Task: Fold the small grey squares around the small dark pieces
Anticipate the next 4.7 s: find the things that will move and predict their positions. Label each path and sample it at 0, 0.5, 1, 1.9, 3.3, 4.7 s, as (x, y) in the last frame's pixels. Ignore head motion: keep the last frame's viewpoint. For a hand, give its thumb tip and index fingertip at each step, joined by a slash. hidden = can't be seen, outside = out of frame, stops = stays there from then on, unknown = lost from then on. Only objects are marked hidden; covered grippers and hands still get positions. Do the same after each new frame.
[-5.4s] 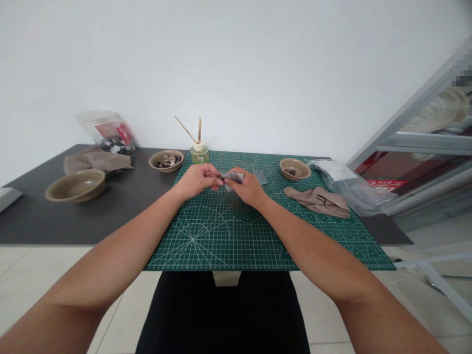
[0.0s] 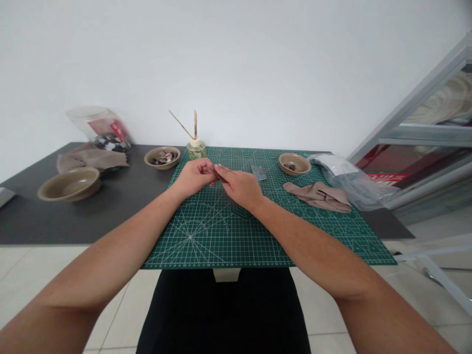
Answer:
small grey square sheet: (221, 176) (221, 176) (221, 175) (221, 175) (227, 170) (219, 199)
left hand: (218, 178)/(213, 175) (216, 178)/(212, 171) (219, 176)/(212, 171) (219, 176)/(210, 170) (219, 173)/(216, 163) (216, 204)/(218, 193)
right hand: (223, 180)/(212, 166) (223, 179)/(213, 165) (223, 179)/(214, 163) (224, 179)/(214, 165) (227, 173)/(221, 162) (222, 198)/(223, 195)

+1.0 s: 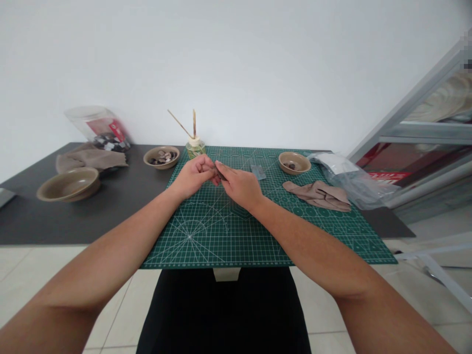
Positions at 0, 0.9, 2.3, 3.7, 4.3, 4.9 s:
small grey square sheet: (221, 174) (221, 174) (226, 169) (218, 198) (219, 192) (219, 194)
left hand: (218, 175)/(211, 170) (218, 176)/(209, 169) (218, 172)/(215, 162) (216, 204)/(218, 192) (222, 200)/(222, 188) (220, 199)/(222, 187)
right hand: (223, 178)/(213, 163) (223, 178)/(213, 165) (226, 172)/(220, 161) (221, 197)/(223, 194) (223, 195)/(223, 191) (225, 195)/(223, 192)

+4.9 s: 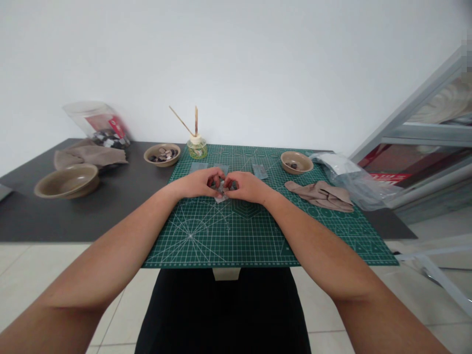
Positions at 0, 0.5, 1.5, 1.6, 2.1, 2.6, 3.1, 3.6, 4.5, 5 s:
left hand: (222, 198)/(224, 185) (216, 186)/(220, 179) (218, 188)/(222, 178) (217, 188)/(222, 177) (213, 184)/(225, 177) (212, 184)/(224, 179) (212, 184)/(224, 178) (211, 185)/(224, 176) (221, 195)/(222, 187) (221, 196)/(221, 186)

